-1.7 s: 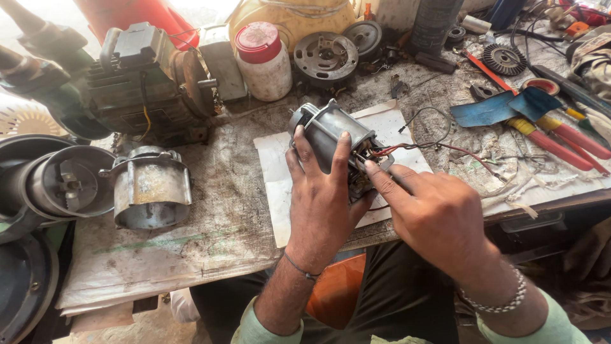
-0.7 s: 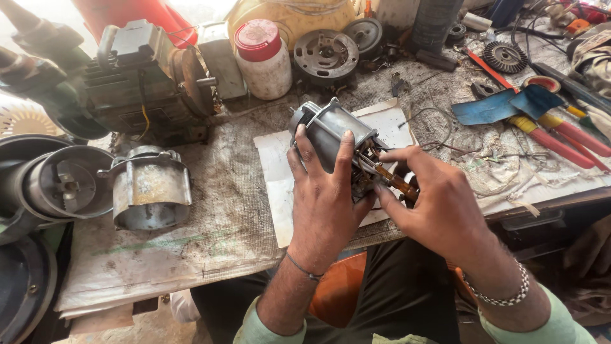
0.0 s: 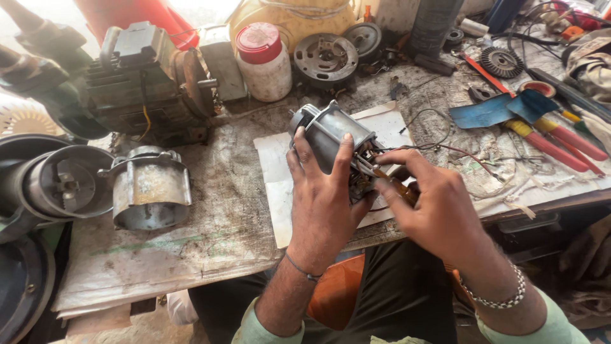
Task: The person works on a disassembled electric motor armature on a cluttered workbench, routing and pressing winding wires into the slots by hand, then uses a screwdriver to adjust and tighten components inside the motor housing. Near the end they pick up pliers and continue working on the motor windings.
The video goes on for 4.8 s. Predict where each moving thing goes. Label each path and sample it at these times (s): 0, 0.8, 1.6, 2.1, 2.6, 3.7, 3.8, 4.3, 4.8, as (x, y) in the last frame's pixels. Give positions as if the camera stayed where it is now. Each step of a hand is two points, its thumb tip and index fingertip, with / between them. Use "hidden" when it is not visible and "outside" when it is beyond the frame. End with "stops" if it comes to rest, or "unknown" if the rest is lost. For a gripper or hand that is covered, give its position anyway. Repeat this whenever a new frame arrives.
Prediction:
left hand: (370, 198)/(347, 132) (369, 200)/(346, 134) (370, 198)/(348, 134) (375, 201)/(347, 133) (371, 199)/(349, 135) (373, 196)/(344, 132) (375, 195)/(319, 125) (374, 195)/(324, 126) (376, 195)/(342, 129)
right hand: (382, 190)/(382, 162) (387, 192)/(379, 163) (401, 191)/(377, 165) (389, 187)/(384, 165) (392, 187)/(379, 160) (389, 186)/(384, 162) (393, 186)/(380, 162) (384, 183)/(377, 159) (388, 187)/(373, 159)

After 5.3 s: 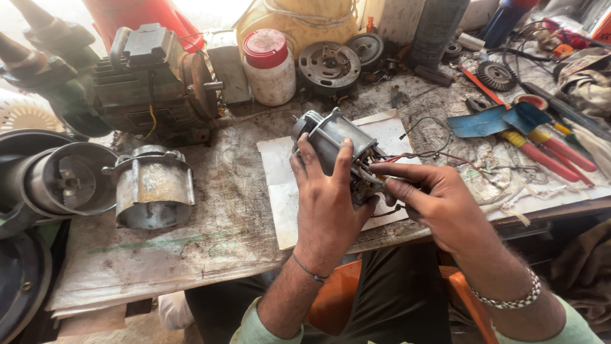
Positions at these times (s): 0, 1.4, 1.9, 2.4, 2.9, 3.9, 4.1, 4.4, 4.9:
small orange tester screwdriver: (391, 185) (390, 190) (390, 186) (396, 186) (512, 135) (491, 146) stops
green-handled screwdriver with yellow collar: (563, 132) (563, 132) (563, 132) (563, 132) (563, 132) (574, 131) (602, 113) (579, 100) (433, 196)
right hand: (387, 185)/(373, 167) (388, 195)/(382, 173) (394, 187)/(380, 172) (387, 192)/(380, 170) (496, 139)/(510, 120) (566, 133)/(574, 123) (592, 123)/(600, 114) (569, 112)/(580, 102) (438, 225)/(430, 183)

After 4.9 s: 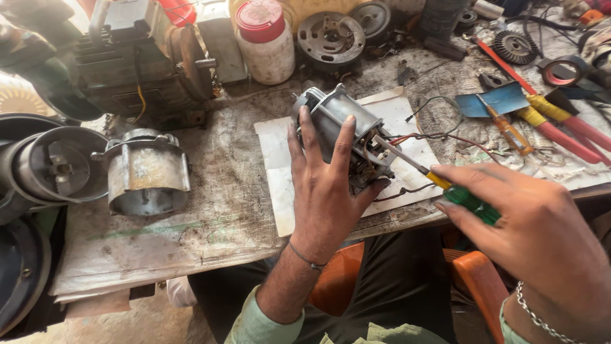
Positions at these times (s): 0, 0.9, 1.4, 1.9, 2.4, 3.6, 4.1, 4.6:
green-handled screwdriver with yellow collar: (442, 183) (430, 182) (425, 186) (424, 183) (422, 185) (428, 183) (427, 188) (556, 104)
left hand: (381, 188)/(350, 115) (384, 187)/(347, 114) (378, 187)/(348, 117) (377, 187)/(361, 138) (377, 184)/(338, 114) (378, 186)/(353, 116) (379, 186)/(355, 118) (376, 184)/(347, 117)
right hand: (445, 210)/(437, 166) (437, 206)/(417, 166) (428, 211)/(421, 176) (427, 207)/(425, 175) (432, 214)/(431, 185) (441, 195)/(430, 175) (441, 190)/(415, 179) (534, 121)/(551, 102)

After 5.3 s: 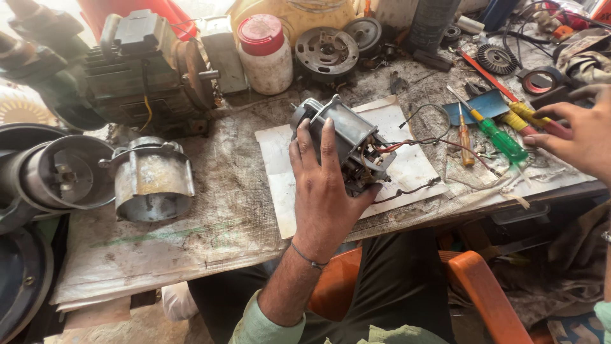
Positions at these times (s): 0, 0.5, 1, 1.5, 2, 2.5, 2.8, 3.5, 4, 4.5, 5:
green-handled screwdriver with yellow collar: (479, 118) (479, 118) (479, 118) (479, 118) (479, 118) (479, 118) (479, 118) (510, 99) (427, 189) (421, 194) (416, 190)
pliers with red and yellow handles: (520, 118) (527, 100) (495, 105) (409, 85) (391, 113) (481, 48) (506, 94) (503, 102) stops
left hand: (375, 190)/(325, 120) (378, 189)/(329, 118) (377, 191)/(326, 119) (377, 193)/(328, 117) (380, 194)/(326, 118) (374, 194)/(328, 117) (374, 194)/(328, 116) (380, 195)/(336, 125) (379, 195)/(332, 121) (378, 192)/(334, 119) (375, 192)/(338, 122)
right hand: (510, 135)/(532, 103) (529, 106)/(540, 106) (518, 136)/(503, 128) (434, 87)/(420, 93) (419, 115)/(419, 127) (482, 91)/(490, 84) (504, 121)/(522, 106) (519, 124)/(525, 104) (440, 211)/(445, 177) (437, 216)/(441, 183) (432, 219)/(418, 183)

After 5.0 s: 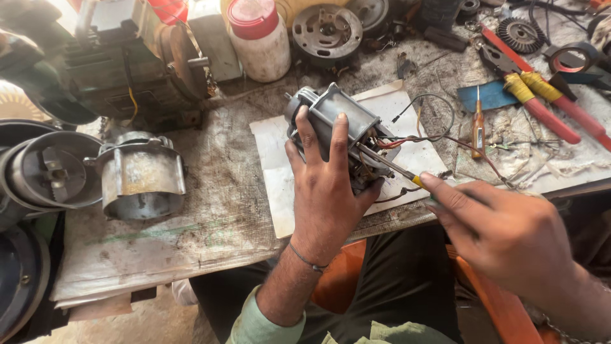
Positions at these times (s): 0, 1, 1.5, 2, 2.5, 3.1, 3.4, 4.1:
green-handled screwdriver with yellow collar: (424, 183) (421, 184) (426, 184) (435, 183) (509, 96) (509, 96) (509, 96) hidden
pliers with red and yellow handles: (528, 86) (528, 86) (528, 86) (528, 86) (526, 81) (529, 83) (530, 41) (403, 91)
left hand: (379, 186)/(338, 112) (380, 181)/(348, 116) (381, 183)/(351, 119) (381, 187)/(349, 120) (381, 188)/(351, 119) (384, 188)/(353, 117) (385, 188)/(353, 118) (385, 189)/(358, 116)
right hand: (441, 215)/(426, 177) (433, 196)/(423, 176) (446, 186)/(424, 170) (452, 200)/(442, 176) (534, 93)/(546, 81) (519, 102)/(546, 81) (519, 56)/(556, 46) (417, 125)/(423, 40)

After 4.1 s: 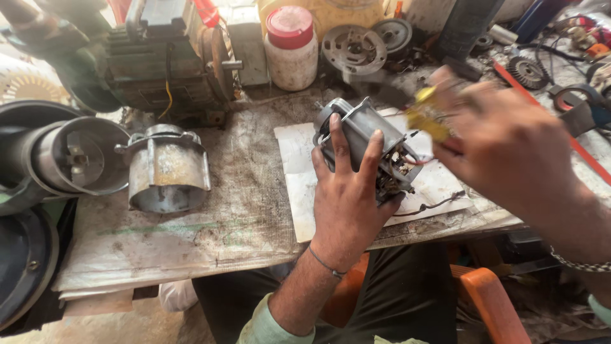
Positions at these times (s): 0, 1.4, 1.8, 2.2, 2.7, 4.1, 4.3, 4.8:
green-handled screwdriver with yellow collar: hidden (506, 131) (515, 166) (443, 211) (443, 211) (441, 204) (436, 203) (438, 198)
pliers with red and yellow handles: (429, 112) (542, 121) stops
left hand: (397, 205)/(381, 132) (391, 204)/(369, 133) (392, 205)/(371, 134) (393, 203)/(369, 132) (392, 205)/(369, 134) (392, 200)/(376, 134) (392, 198)/(374, 133) (366, 208)/(378, 130)
right hand: (435, 145)/(451, 67) (517, 152)/(538, 137) (517, 179)/(525, 158) (458, 235)/(471, 205) (463, 238)/(464, 216) (451, 239)/(432, 200) (451, 213)/(442, 185) (445, 223)/(443, 181)

